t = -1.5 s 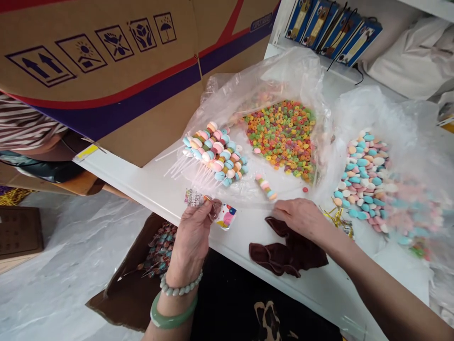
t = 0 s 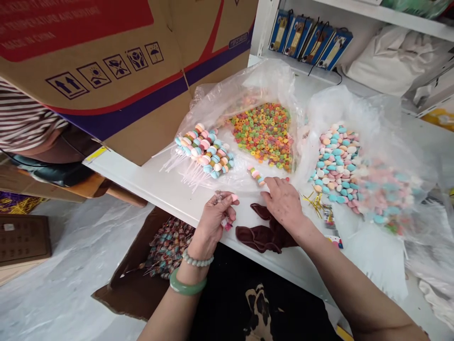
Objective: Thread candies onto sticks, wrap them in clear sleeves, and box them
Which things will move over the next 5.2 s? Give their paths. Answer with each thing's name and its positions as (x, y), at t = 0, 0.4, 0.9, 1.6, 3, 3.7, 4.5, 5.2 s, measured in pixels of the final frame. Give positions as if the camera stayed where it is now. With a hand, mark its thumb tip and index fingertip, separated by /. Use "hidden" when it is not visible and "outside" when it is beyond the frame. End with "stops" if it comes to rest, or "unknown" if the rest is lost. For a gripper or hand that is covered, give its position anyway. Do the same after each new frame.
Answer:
pastel marshmallow candy skewer with pink tip: (258, 177) (255, 185) (279, 219) (284, 227) (286, 220) (296, 213) (286, 224) (286, 229)
clear printed candy sleeve: (226, 212) (217, 215) (254, 224) (262, 228) (273, 231) (278, 225) (249, 204) (254, 211)
left hand: (236, 196)/(234, 197) (224, 193)/(222, 195) (266, 203)/(258, 202) (278, 210)/(270, 206) (274, 207)/(277, 198) (293, 225)/(287, 224) (249, 200)/(253, 203) (264, 207)/(257, 209)
right hand: (264, 192)/(261, 187) (271, 196)/(266, 200) (296, 234)/(286, 236) (295, 241)/(287, 242) (287, 238)/(284, 235) (296, 231)/(294, 231) (301, 243)/(296, 247) (299, 246)/(295, 248)

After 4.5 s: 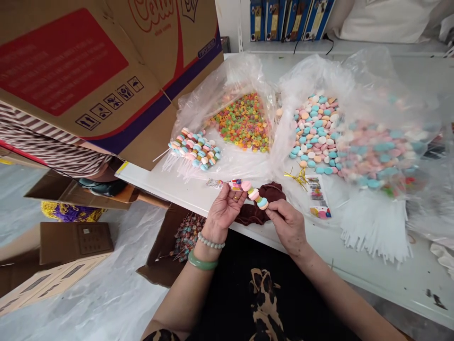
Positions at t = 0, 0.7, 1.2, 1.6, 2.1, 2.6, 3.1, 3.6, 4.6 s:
pastel marshmallow candy skewer with pink tip: (255, 195) (252, 198) (250, 202) (251, 199) (245, 196) (246, 195) (241, 190) (240, 194) (242, 189)
left hand: (227, 181)/(231, 184) (233, 183)/(231, 187) (237, 188)/(238, 191) (248, 194)/(248, 192) (233, 183)/(239, 181) (243, 188)/(249, 186) (226, 173)/(235, 171) (232, 177)/(237, 178) (237, 176)/(240, 176)
right hand: (268, 209)/(265, 214) (267, 212)/(265, 215) (266, 213)/(265, 218) (266, 210)/(260, 212) (258, 210)/(255, 210) (253, 209)/(256, 209) (255, 204)/(255, 206) (248, 203)/(250, 203) (252, 199)/(251, 203)

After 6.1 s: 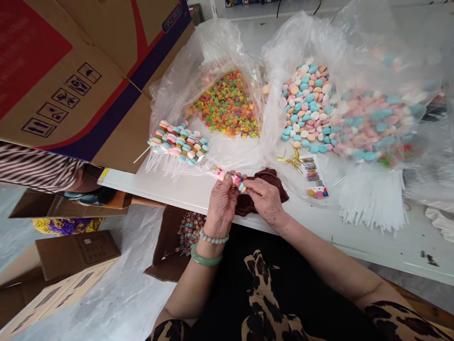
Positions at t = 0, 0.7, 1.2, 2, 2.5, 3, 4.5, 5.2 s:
pastel marshmallow candy skewer with pink tip: (233, 181) (234, 180) (235, 179) (232, 176) (226, 175) (223, 176) (217, 171) (224, 168)
left hand: (232, 173)/(234, 174) (234, 175)/(234, 174) (236, 176)/(238, 175) (241, 178)/(245, 180) (237, 178)/(241, 178) (220, 169)/(227, 168) (244, 181)/(246, 176) (241, 178)/(243, 178)
right hand: (247, 186)/(238, 186) (247, 187)/(241, 183) (245, 188)/(242, 186) (244, 182)/(248, 190) (243, 186)/(241, 191) (238, 189)/(239, 195) (242, 187)/(240, 194) (242, 185)/(242, 189)

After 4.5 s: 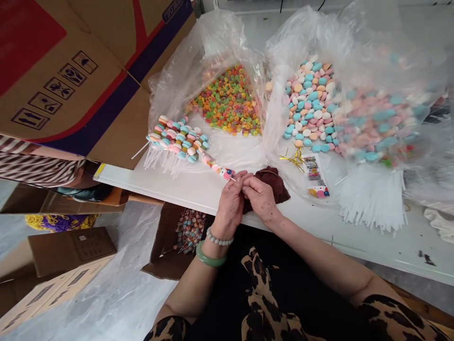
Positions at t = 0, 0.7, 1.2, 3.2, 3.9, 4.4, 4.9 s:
pastel marshmallow candy skewer with pink tip: (219, 169) (226, 166) (221, 167) (245, 175) (247, 173) (254, 170) (287, 234)
clear printed candy sleeve: (219, 169) (226, 166) (221, 167) (245, 175) (247, 173) (254, 170) (289, 233)
gold twist tie: hidden hidden hidden hidden (273, 166) (249, 186) (255, 239)
left hand: (247, 179)/(247, 175) (243, 176)/(244, 176) (238, 175)/(240, 176) (248, 190)/(249, 197) (247, 187)/(245, 195) (257, 184)/(250, 195) (259, 239)/(253, 243)
right hand: (243, 186)/(241, 192) (244, 184)/(244, 188) (241, 188)/(241, 193) (312, 149)/(304, 149) (283, 167)/(275, 167) (257, 188)/(253, 192) (257, 236)/(256, 234)

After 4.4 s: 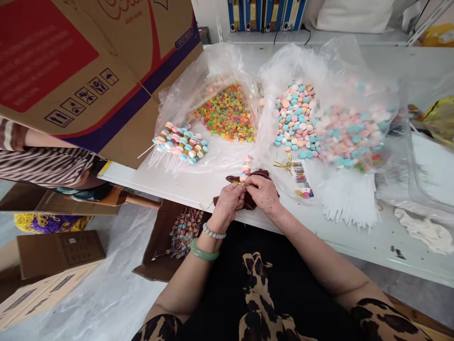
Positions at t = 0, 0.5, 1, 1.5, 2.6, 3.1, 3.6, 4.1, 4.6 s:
pastel marshmallow candy skewer with pink tip: (246, 170) (270, 217) (201, 181) (212, 221) hidden hidden hidden hidden hidden
clear printed candy sleeve: (246, 170) (271, 217) (200, 179) (212, 221) hidden hidden hidden hidden hidden
gold twist tie: (241, 184) (244, 223) (202, 197) hidden hidden hidden hidden hidden hidden
clear printed candy sleeve: hidden hidden hidden hidden hidden (302, 179) (306, 171) (249, 177) (197, 185)
left hand: (248, 181)/(242, 191) (246, 221)/(241, 228) (201, 202)/(199, 203) (209, 235)/(211, 232) (218, 199)/(217, 204) (237, 194)/(242, 191) (261, 194)/(257, 198) (250, 182)/(252, 178) (201, 185)/(201, 178)
right hand: (248, 186)/(245, 189) (245, 222)/(244, 220) (200, 191)/(204, 209) (208, 225)/(212, 231) (277, 160)/(273, 155) (307, 182)/(305, 180) (314, 173)/(312, 176) (251, 176)/(256, 175) (243, 196)/(249, 201)

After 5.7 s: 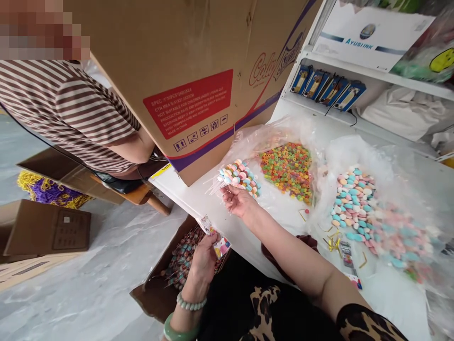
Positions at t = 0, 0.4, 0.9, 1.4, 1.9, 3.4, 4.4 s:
clear printed candy sleeve: (214, 237) (217, 231) (242, 220) (255, 217) (247, 215) (248, 224) (250, 225)
pastel marshmallow candy skewer with red gummies: hidden (246, 190) (272, 215) (273, 207) (273, 207) (269, 226) (261, 231)
small white marshmallow: hidden hidden hidden hidden (263, 177) (260, 218) (258, 222)
left hand: (219, 234)/(221, 229) (224, 227)/(222, 227) (253, 218)/(249, 217) (264, 218)/(262, 219) (258, 222)/(253, 213) (261, 213)/(262, 213) (261, 215)/(258, 214)
right hand: (226, 187)/(227, 187) (242, 206)/(245, 203) (288, 229)/(288, 236) (283, 197)/(280, 202) (265, 179)/(264, 179) (288, 237)/(284, 242) (275, 240)/(274, 244)

